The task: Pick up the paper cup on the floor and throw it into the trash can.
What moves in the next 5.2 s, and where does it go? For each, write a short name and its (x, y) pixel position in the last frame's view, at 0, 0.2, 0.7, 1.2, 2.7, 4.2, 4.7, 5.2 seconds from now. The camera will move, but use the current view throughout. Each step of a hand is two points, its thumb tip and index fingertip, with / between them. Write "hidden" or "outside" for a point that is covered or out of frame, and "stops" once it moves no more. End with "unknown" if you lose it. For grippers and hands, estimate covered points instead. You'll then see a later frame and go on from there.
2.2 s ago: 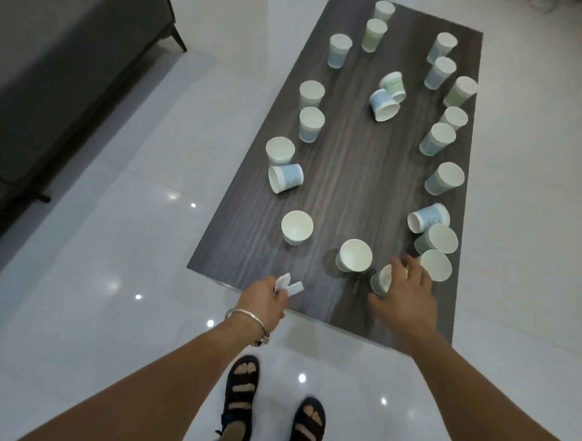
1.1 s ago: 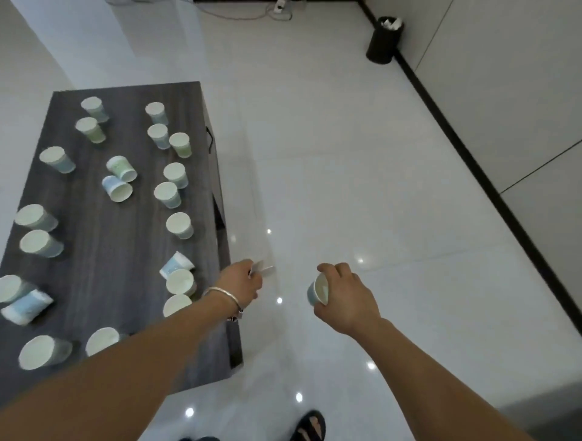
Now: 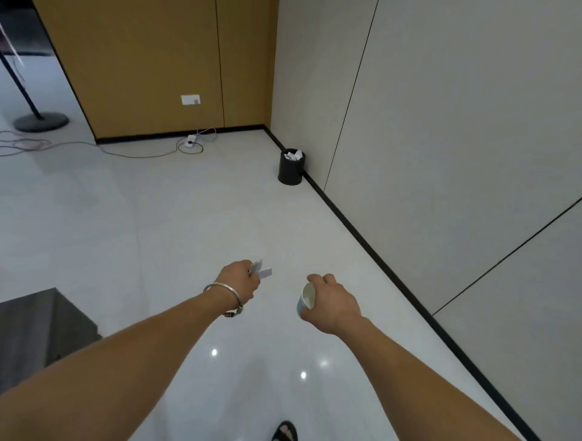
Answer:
white paper scraps: (260, 269) (271, 223) (271, 151) (287, 120) (288, 117) hidden hidden hidden
blue paper cup: (306, 299) (311, 245) (304, 166) (307, 128) (301, 109) hidden hidden hidden
left hand: (254, 268)/(250, 280) (266, 224)/(264, 232) (269, 150)/(266, 158) (285, 121)/(284, 125) (287, 117)/(287, 119) (293, 157)/(287, 155) (295, 156)/(289, 155) (281, 125)/(272, 124)
right hand: (301, 306)/(309, 274) (307, 252)/(313, 228) (301, 171)/(307, 158) (305, 133)/(309, 124) (300, 112)/(301, 109) (289, 154)/(289, 151) (288, 153)/(289, 149) (281, 124)/(280, 120)

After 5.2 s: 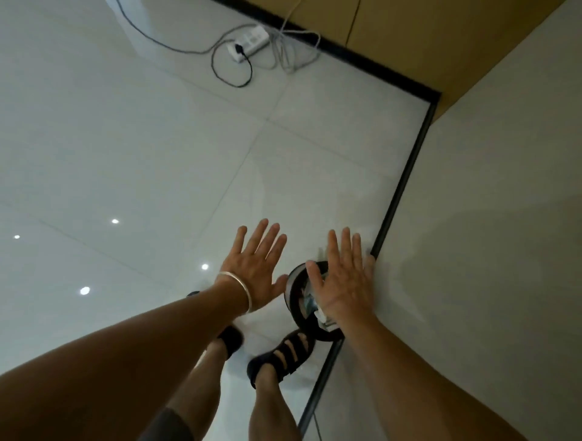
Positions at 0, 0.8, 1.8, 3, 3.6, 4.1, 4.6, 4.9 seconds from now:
right hand: (311, 259)/(336, 229) outside unknown

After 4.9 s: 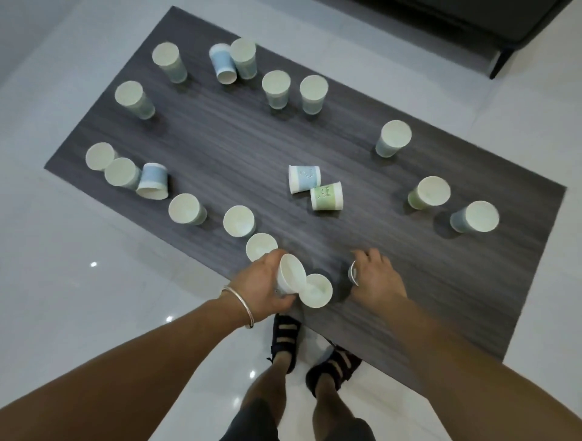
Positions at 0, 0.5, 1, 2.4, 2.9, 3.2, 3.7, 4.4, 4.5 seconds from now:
pale blue paper cup: (289, 275) (452, 312) outside hidden hidden hidden outside outside outside
blue paper cup: (355, 273) (527, 389) outside hidden hidden hidden outside outside outside
left hand: (297, 294)/(289, 257) (459, 348)/(474, 286) outside unknown
right hand: (358, 287)/(355, 252) (508, 401)/(547, 358) outside unknown

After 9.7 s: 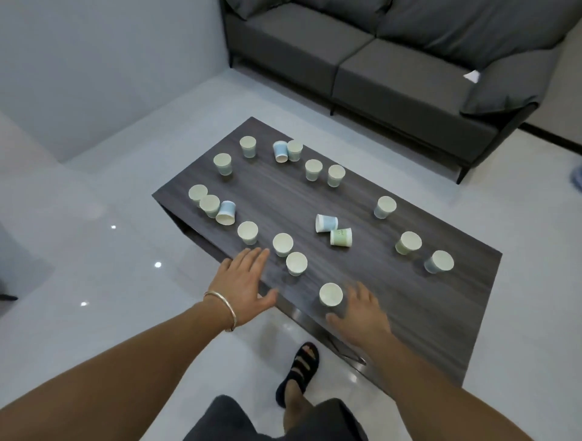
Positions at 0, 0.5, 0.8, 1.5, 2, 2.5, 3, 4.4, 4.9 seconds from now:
green paper cup: (330, 296) (322, 296) (290, 290) (221, 285) (232, 255) (301, 299) outside hidden hidden
pale blue paper cup: (296, 264) (296, 264) (296, 264) (294, 263) (286, 278) (378, 388) outside hidden hidden
left hand: (276, 287)/(266, 246) (280, 290)/(277, 262) (270, 295)/(274, 262) (218, 296)/(224, 271) (230, 269)/(239, 228) (297, 316)/(320, 278) outside unknown
right hand: (328, 313)/(347, 281) (315, 305)/(328, 281) (280, 287)/(299, 280) (281, 271)/(307, 252) (278, 277)/(298, 277) (366, 377)/(401, 383) unknown

